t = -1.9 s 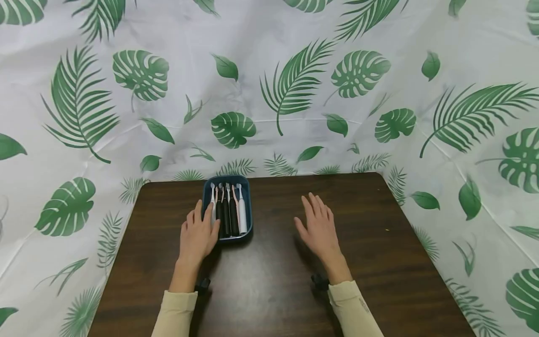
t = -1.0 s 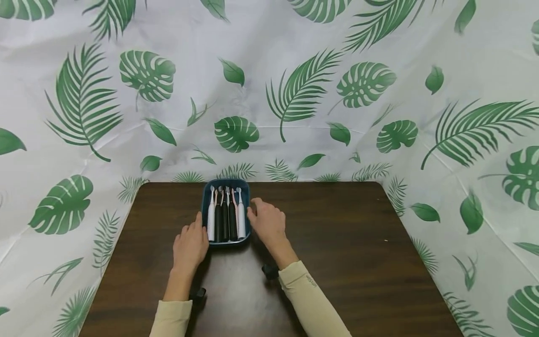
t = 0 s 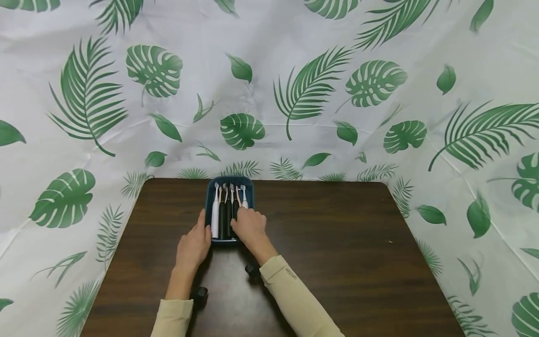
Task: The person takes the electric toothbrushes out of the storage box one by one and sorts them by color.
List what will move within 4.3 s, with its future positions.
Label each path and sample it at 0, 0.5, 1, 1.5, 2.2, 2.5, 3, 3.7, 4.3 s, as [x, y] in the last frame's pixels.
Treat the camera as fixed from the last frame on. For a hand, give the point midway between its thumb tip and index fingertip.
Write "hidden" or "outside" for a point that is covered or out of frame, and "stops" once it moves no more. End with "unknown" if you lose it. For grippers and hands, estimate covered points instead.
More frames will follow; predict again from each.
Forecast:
black electric toothbrush: [235, 212] [235, 212] [234, 209] [233, 208] [234, 209] [236, 209] [238, 208] [240, 199] [248, 188]
right hand: [239, 219] [237, 218] [236, 221] [234, 222] [236, 219] [238, 218] [239, 217] [241, 208] [249, 195]

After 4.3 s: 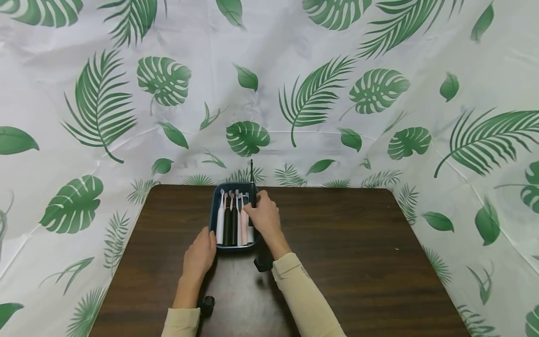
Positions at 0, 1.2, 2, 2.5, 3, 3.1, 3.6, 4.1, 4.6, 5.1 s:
black electric toothbrush: [253, 194] [273, 184] [280, 185] stops
right hand: [255, 201] [275, 189] [282, 192] [282, 193] [282, 193] [282, 195] [286, 201] [282, 200] [263, 195] [240, 210]

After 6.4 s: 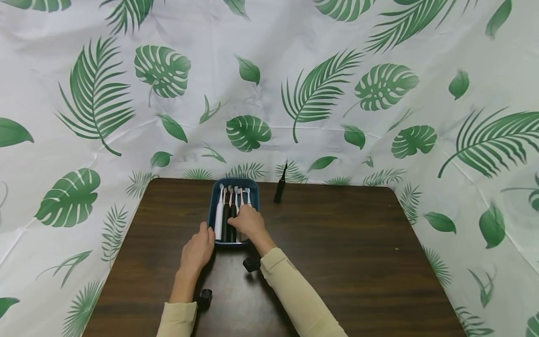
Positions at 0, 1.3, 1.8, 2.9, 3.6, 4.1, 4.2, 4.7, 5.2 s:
black electric toothbrush: [233, 216] [230, 212] [232, 210] [242, 199] [260, 186] [271, 186] [273, 187] [279, 191] [280, 194]
right hand: [236, 223] [234, 224] [236, 221] [244, 205] [260, 198] [272, 194] [274, 194] [280, 197] [282, 201]

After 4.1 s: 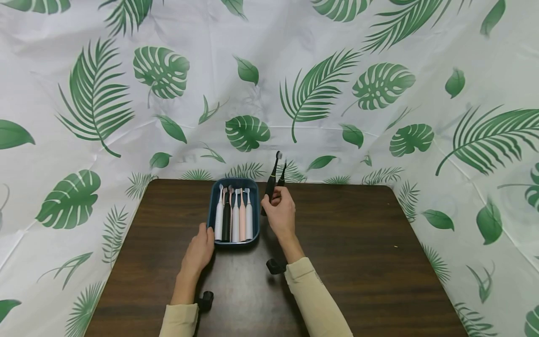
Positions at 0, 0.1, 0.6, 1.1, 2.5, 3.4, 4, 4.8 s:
black electric toothbrush: [270, 185] [272, 186] [278, 191] [280, 194] stops
right hand: [271, 193] [273, 193] [280, 196] [282, 200] [283, 202] [274, 210] [254, 209] [230, 217]

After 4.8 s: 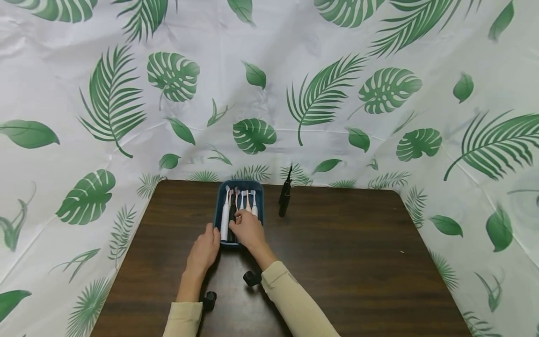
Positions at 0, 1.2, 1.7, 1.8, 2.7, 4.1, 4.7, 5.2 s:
black electric toothbrush: [232, 216] [233, 216] [233, 215] [233, 214] [248, 204] [282, 209] [284, 214] [283, 216]
right hand: [236, 218] [235, 222] [236, 219] [236, 219] [250, 208] [283, 212] [287, 217] [286, 218]

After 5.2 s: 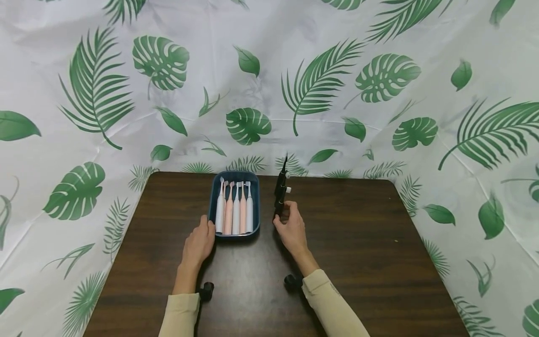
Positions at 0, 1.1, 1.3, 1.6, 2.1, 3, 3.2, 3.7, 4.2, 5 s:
right hand: [282, 210] [281, 211] [281, 210] [281, 211] [283, 213] [252, 216] [240, 213] [224, 210] [223, 211] [222, 217]

